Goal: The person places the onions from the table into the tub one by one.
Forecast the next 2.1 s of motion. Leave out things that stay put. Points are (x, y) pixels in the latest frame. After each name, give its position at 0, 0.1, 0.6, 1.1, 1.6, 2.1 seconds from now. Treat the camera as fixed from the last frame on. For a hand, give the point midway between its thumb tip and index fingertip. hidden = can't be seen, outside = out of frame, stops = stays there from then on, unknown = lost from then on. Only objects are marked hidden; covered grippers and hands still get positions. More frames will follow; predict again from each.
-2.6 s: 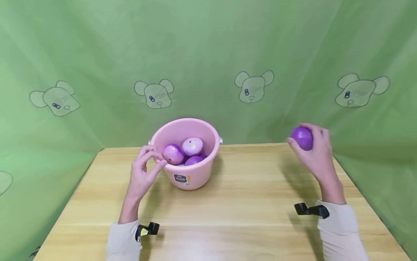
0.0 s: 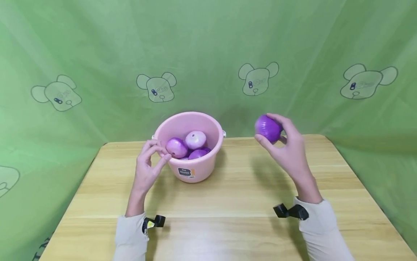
dark purple onion: (268, 129) (264, 127) (252, 126) (244, 124) (238, 124) (228, 126)
right hand: (272, 126) (267, 125) (255, 124) (247, 123) (241, 123) (230, 124)

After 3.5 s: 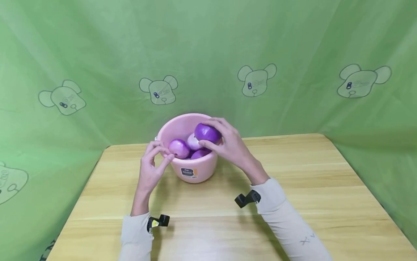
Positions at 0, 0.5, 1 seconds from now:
dark purple onion: (208, 133) (205, 137) (206, 142)

